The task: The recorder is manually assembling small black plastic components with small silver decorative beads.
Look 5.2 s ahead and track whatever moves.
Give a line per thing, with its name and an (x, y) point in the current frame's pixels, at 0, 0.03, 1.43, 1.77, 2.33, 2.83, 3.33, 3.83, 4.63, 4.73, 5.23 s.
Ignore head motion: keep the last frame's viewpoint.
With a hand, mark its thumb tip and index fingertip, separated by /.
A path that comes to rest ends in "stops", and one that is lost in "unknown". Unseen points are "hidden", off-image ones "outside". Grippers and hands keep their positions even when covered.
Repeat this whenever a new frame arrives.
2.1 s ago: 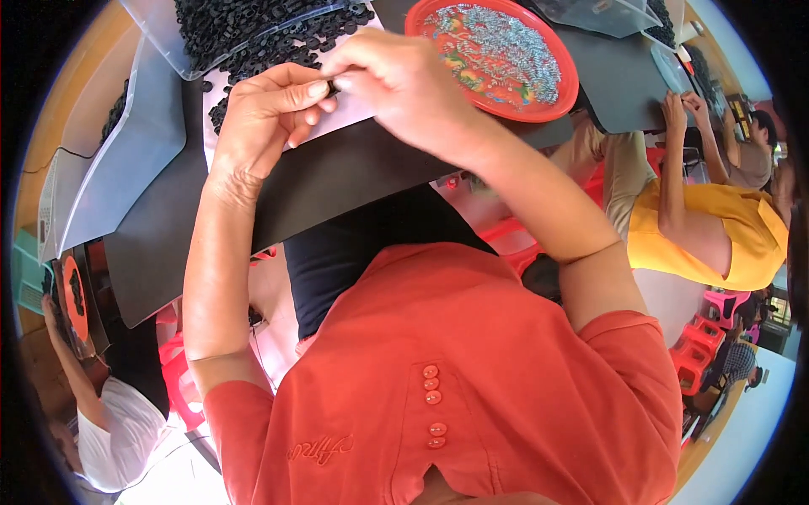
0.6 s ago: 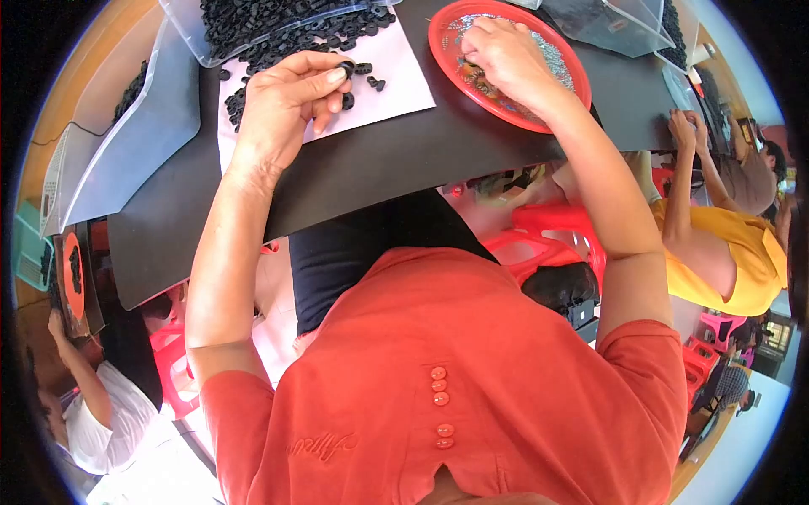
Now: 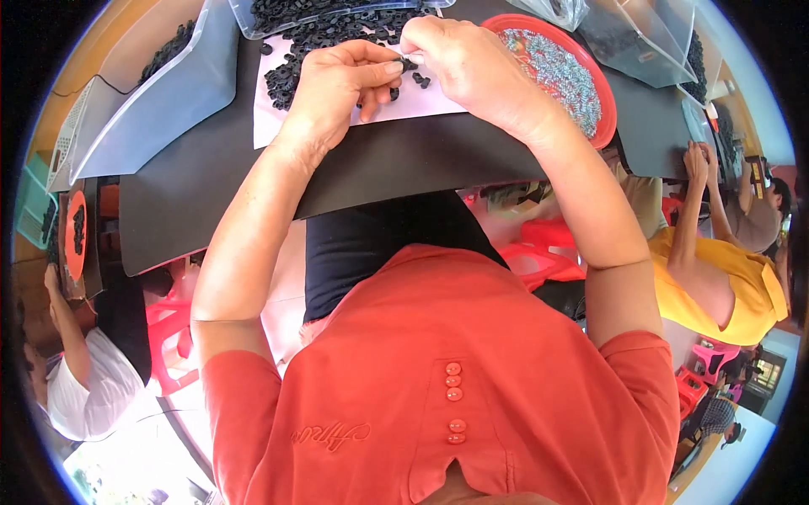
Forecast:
black plastic ring housing: (404, 64) (403, 64) (370, 38) (370, 41) (386, 47) (393, 56) (387, 58) (381, 51) (383, 55) stops
small black plastic insert: (425, 82) (425, 82) (425, 82) (425, 82) (426, 80) (420, 61) (390, 48) (394, 39) (388, 45) stops
left hand: (397, 66)/(399, 64) (397, 66)/(398, 64) (359, 37)/(366, 38) (363, 42)/(366, 41) (378, 49)/(380, 47) (390, 59)/(389, 55) (383, 58)/(384, 57) (380, 54)/(378, 50) (383, 57)/(382, 53) (383, 57)/(381, 52) (384, 62)/(384, 59)
right hand: (421, 55)/(422, 48) (420, 56)/(422, 48) (513, 102)/(517, 97) (467, 73)/(464, 63) (440, 79)/(431, 73) (427, 67)/(422, 59) (398, 48)/(390, 43) (405, 36)/(392, 35) (396, 44)/(395, 49) stops

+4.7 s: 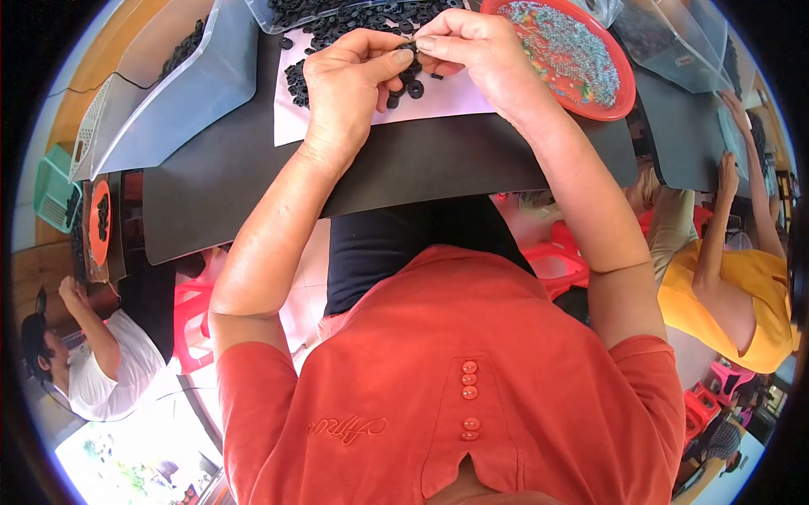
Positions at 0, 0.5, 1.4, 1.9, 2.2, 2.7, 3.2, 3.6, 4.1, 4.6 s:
black plastic ring housing: (410, 49) (412, 55) (409, 57) (415, 57) (397, 47) (384, 43) (393, 33) (399, 44) hidden hidden
left hand: (408, 53)/(406, 48) (409, 58)/(409, 55) (405, 56)/(407, 54) (411, 62)/(412, 57) (395, 53)/(397, 49) (383, 46)/(383, 44) (381, 34)/(388, 30) (393, 40)/(400, 49) (173, 10)/outside (287, 48)/(278, 42)
right hand: (425, 41)/(420, 45) (422, 40)/(425, 45) (418, 43)/(417, 40) (429, 49)/(425, 44) (401, 57)/(409, 42) (399, 46)/(391, 34) (395, 48)/(397, 20) (394, 54)/(412, 50) outside (513, 34)/(512, 29)

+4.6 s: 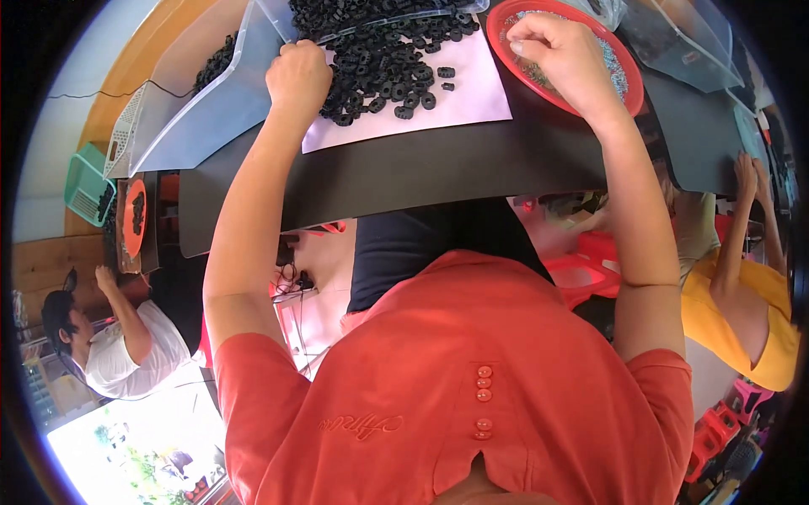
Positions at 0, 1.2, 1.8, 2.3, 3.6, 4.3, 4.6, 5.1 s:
black plastic ring housing: hidden (413, 54) (389, 47) hidden (412, 64) (426, 73) (428, 71) (419, 65)
small silver metal spring: hidden (507, 30) (470, 124) hidden hidden hidden hidden hidden
small silver metal spring: hidden hidden hidden hidden hidden (506, 46) (427, 56) hidden
left hand: (312, 63)/(304, 58) (402, 51)/(409, 53) (381, 47)/(391, 47) (401, 56)/(405, 61) (404, 65)/(407, 61) (422, 75)/(425, 69) (425, 75)/(428, 68) (420, 74)/(422, 72)
right hand: (514, 43)/(514, 38) (521, 28)/(526, 24) (466, 71)/(466, 69) (511, 135)/(507, 125) (564, 74)/(557, 66) (515, 50)/(515, 42) (452, 59)/(446, 49) (432, 85)/(420, 70)

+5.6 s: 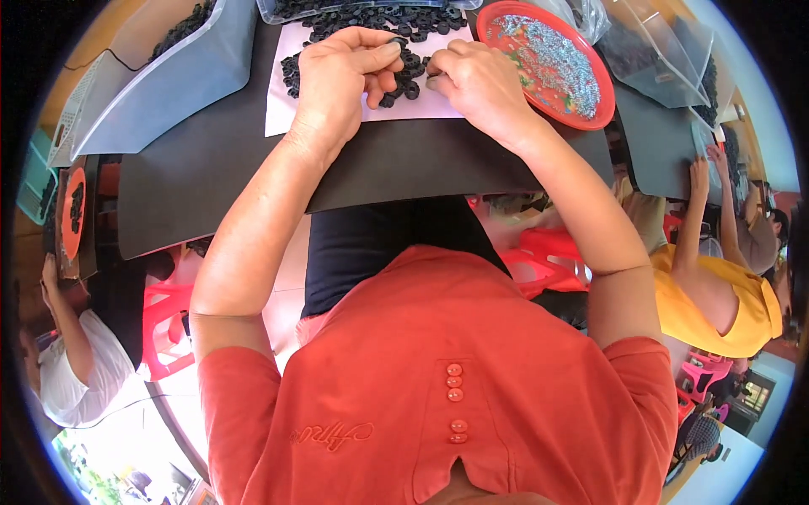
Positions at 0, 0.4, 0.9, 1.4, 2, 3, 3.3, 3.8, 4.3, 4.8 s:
small black plastic insert: (430, 74) (424, 47) (400, 32) (399, 31) (400, 32) (402, 41) (405, 42) (400, 42) hidden hidden
right hand: (437, 77)/(441, 73) (423, 50)/(427, 52) (406, 28)/(403, 31) (402, 27)/(399, 32) (407, 28)/(406, 30) (411, 39)/(405, 35) (415, 43)/(410, 40) (400, 56)/(410, 45) (404, 43)/(399, 31) (395, 48)/(408, 29)

